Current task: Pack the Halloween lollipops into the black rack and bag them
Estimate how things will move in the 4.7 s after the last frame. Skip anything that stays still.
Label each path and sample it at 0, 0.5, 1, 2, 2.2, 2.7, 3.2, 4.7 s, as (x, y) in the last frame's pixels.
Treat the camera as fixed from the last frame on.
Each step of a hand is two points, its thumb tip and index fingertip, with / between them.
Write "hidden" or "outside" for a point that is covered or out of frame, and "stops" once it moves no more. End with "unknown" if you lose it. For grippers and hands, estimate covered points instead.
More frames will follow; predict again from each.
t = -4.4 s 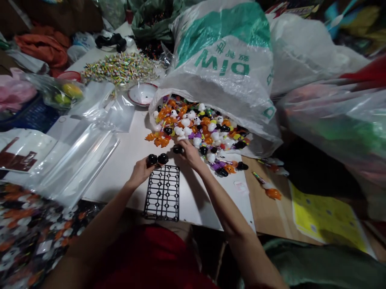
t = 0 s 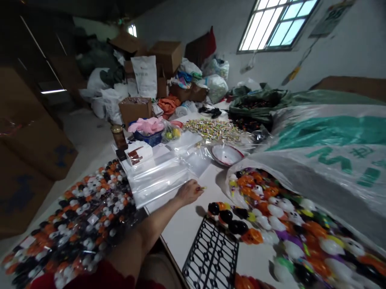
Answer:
black plastic grid rack: (211, 255) (211, 255) (211, 255) (211, 255) (211, 255) (216, 261) (231, 276) (240, 287)
black lollipop: (213, 209) (213, 209) (213, 209) (213, 209) (213, 209) (219, 210) (227, 214) hidden
black lollipop: (226, 216) (226, 216) (226, 216) (226, 216) (226, 216) (231, 220) (240, 224) (237, 232)
black lollipop: (238, 227) (238, 227) (238, 227) (238, 227) (238, 227) (244, 234) (254, 239) (251, 242)
orange pumpkin lollipop: (253, 237) (253, 237) (253, 237) (253, 237) (253, 237) (259, 246) (270, 251) (267, 251)
white ghost lollipop: hidden (193, 211) (100, 155) (184, 210) (199, 219) (210, 220) (215, 222) hidden
orange pumpkin lollipop: hidden hidden (247, 280) (226, 259) (220, 255) (215, 236) (223, 236) hidden
left hand: (202, 191)/(200, 191) (195, 199)/(190, 195) (95, 167)/(92, 165) unknown

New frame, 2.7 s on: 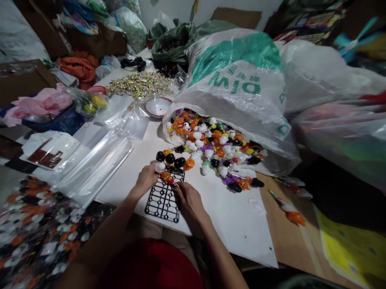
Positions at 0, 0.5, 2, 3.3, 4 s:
black plastic grid rack: (165, 195) (169, 201) (177, 203) (170, 202) (160, 205)
left hand: (158, 172)/(161, 166) (160, 176)/(155, 157) (164, 170)/(172, 159) (169, 179)/(171, 167) (179, 166)/(175, 156)
right hand: (177, 185)/(175, 184) (175, 173)/(174, 173) (169, 186)/(170, 183) (163, 182)/(161, 178) (207, 174)/(202, 174)

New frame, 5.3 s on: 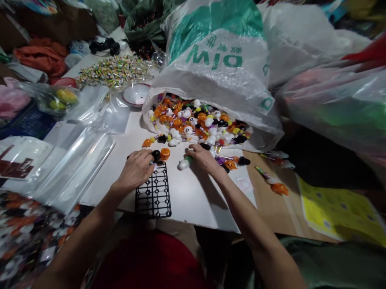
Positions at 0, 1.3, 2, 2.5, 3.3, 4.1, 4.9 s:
black plastic grid rack: (153, 190) (145, 188) (145, 183) (145, 186) (144, 184) (143, 177) (143, 177)
black lollipop: hidden (129, 152) (126, 149) (126, 148) (125, 150) (128, 141) (127, 142)
black lollipop: (156, 155) (154, 151) (152, 149) (151, 149) hidden hidden (149, 141)
orange pumpkin lollipop: (165, 153) (163, 151) (160, 149) (159, 148) (157, 148) (159, 137) (158, 141)
white ghost lollipop: hidden hidden hidden (124, 161) (122, 161) (126, 152) (126, 153)
white lollipop with green collar: (183, 165) hidden (149, 161) hidden hidden hidden (148, 153)
black lollipop: hidden (175, 146) (175, 146) (175, 146) hidden (160, 147) (159, 151)
left hand: (153, 163)/(154, 161) (153, 164)/(151, 155) (156, 151)/(156, 142) (159, 162)/(161, 154) (155, 155)/(157, 153) (164, 150)/(164, 137) (172, 176)/(175, 175)
right hand: (190, 157)/(186, 157) (162, 166)/(160, 167) (180, 162)/(179, 162) (159, 164)/(156, 161) unknown

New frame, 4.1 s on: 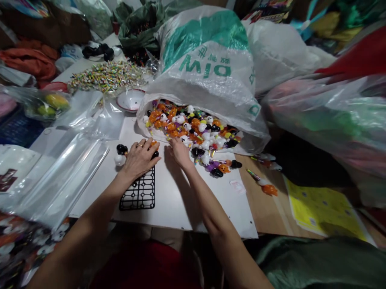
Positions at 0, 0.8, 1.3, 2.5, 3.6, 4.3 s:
black plastic grid rack: (138, 186) (138, 186) (138, 186) (138, 196) (154, 200) (149, 200)
black lollipop: (122, 149) (122, 150) (122, 150) (127, 156) (135, 162) (137, 160)
black lollipop: hidden (133, 149) (133, 149) (138, 154) (145, 158) (146, 155)
black lollipop: hidden (144, 149) (144, 149) (148, 156) (156, 159) (158, 155)
orange pumpkin lollipop: (154, 144) (153, 148) (153, 148) (158, 155) (166, 156) (167, 155)
white ghost lollipop: (120, 161) (120, 161) (120, 161) (123, 166) (133, 173) hidden
white ghost lollipop: hidden (132, 160) (132, 160) (135, 166) (146, 172) (147, 169)
white lollipop with green collar: hidden (143, 161) (143, 161) (147, 170) (158, 174) (159, 170)
black lollipop: (155, 154) (154, 158) (154, 158) (159, 167) (169, 169) (169, 168)
white ghost lollipop: hidden (177, 176) (117, 178) hidden hidden hidden
white ghost lollipop: hidden (182, 143) (157, 183) (133, 178) hidden hidden
white ghost lollipop: hidden hidden hidden hidden (188, 163) (156, 183)
left hand: (159, 157)/(159, 145) (168, 183)/(171, 181) (127, 174)/(124, 175) (127, 173)/(123, 154) (142, 180)/(142, 168) (142, 179)/(142, 167)
right hand: (168, 151)/(166, 147) (184, 135)/(179, 135) (149, 184)/(151, 182) (148, 189)/(148, 187) (190, 156)/(186, 156) (148, 188)/(149, 186)

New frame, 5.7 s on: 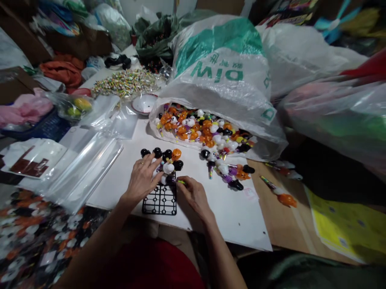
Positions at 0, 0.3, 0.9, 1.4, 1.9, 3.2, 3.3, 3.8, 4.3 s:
black plastic grid rack: (160, 193) (159, 194) (162, 187) (161, 185) (160, 186) (157, 176) (156, 177) (152, 181) (159, 188)
black lollipop: (145, 153) (147, 152) (147, 148) (145, 148) (145, 148) (139, 141) (138, 141) (136, 143) (143, 147)
black lollipop: (157, 153) (157, 151) (158, 149) (156, 148) (156, 148) (148, 139) (147, 140) (145, 142) (153, 146)
black lollipop: (167, 154) (168, 153) (168, 151) (165, 149) (165, 150) (158, 138) (157, 139) (155, 142) (162, 145)
orange pumpkin lollipop: (177, 154) (178, 153) (176, 151) (174, 149) (174, 150) (166, 140) (165, 141) (164, 142) (171, 143)
white ghost lollipop: hidden (146, 163) (143, 157) (143, 156) (143, 157) (137, 150) (136, 151) (135, 152) (144, 157)
black lollipop: (178, 165) (179, 164) (177, 163) (176, 159) (178, 161) (168, 150) (167, 151) (167, 152) (177, 153)
white ghost lollipop: hidden hidden hidden hidden hidden (134, 159) (133, 161) (133, 162) (145, 166)
orange pumpkin lollipop: hidden hidden hidden (193, 158) (182, 178) hidden hidden hidden hidden
left hand: (160, 170)/(161, 158) (165, 181)/(168, 169) (162, 173)/(163, 168) (163, 168)/(163, 163) (163, 168)/(165, 162) (163, 156)/(165, 145) (164, 157)/(166, 146) (165, 162)/(167, 158) (171, 164)/(171, 160)
right hand: (179, 184)/(177, 182) (167, 182)/(163, 176) (202, 137)/(199, 135) (192, 166)/(194, 158) (167, 176)/(168, 177) (177, 160)/(176, 158) (171, 163)/(171, 162) (167, 164)/(164, 162) (167, 172)/(166, 158)

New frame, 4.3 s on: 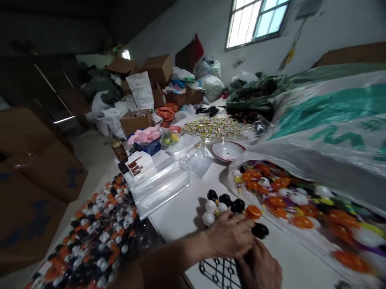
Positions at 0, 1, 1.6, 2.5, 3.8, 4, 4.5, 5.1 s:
black plastic grid rack: (220, 261) (237, 266) (219, 251) (219, 246) (222, 233) (225, 231) (219, 229) (232, 240)
black lollipop: (212, 196) (215, 198) (208, 191) (209, 190) (209, 183) (210, 184) (212, 186) (214, 188)
black lollipop: (225, 201) (227, 205) (219, 195) (219, 194) (218, 185) (221, 186) (222, 188) (228, 191)
black lollipop: (238, 206) (241, 213) (231, 201) (230, 200) (228, 188) (232, 190) (234, 191) (240, 195)
orange pumpkin lollipop: (253, 212) (258, 220) (244, 207) (244, 206) (241, 192) (245, 193) (246, 195) (253, 200)
white ghost lollipop: (211, 207) (210, 210) (203, 200) (203, 199) (205, 191) (210, 194) (211, 196) (212, 199)
white ghost lollipop: hidden (222, 214) (213, 202) hidden (215, 193) (219, 195) (221, 198) (224, 201)
white lollipop with green collar: hidden hidden hidden hidden hidden (234, 201) (235, 202) (242, 208)
black lollipop: (260, 230) (262, 239) (248, 223) (246, 222) hidden (247, 204) (248, 207) (257, 212)
white ghost lollipop: (209, 218) (204, 221) (198, 211) (197, 209) (201, 202) (207, 203) hidden hidden
white ghost lollipop: hidden hidden hidden hidden hidden (220, 206) (222, 208) (228, 215)
orange pumpkin lollipop: hidden hidden hidden hidden hidden (232, 211) (233, 213) (241, 219)
white ghost lollipop: hidden hidden (287, 269) (271, 259) hidden (247, 217) (248, 220) (257, 225)
orange pumpkin lollipop: hidden hidden hidden hidden (279, 245) (294, 258) (226, 238) (209, 223)
left hand: (249, 241)/(246, 234) (250, 246)/(256, 250) (235, 232)/(241, 231) (233, 231)/(240, 230) (261, 230)/(258, 220) (213, 188)/(213, 180) (225, 195)/(220, 183) (216, 202)/(216, 189)
right hand: (233, 245)/(237, 225) (266, 204)/(271, 194) (286, 281)/(278, 256) (234, 240)/(232, 240) (271, 271)/(262, 261) (281, 273)/(293, 268) (208, 225)/(209, 226) (243, 257)/(239, 247)

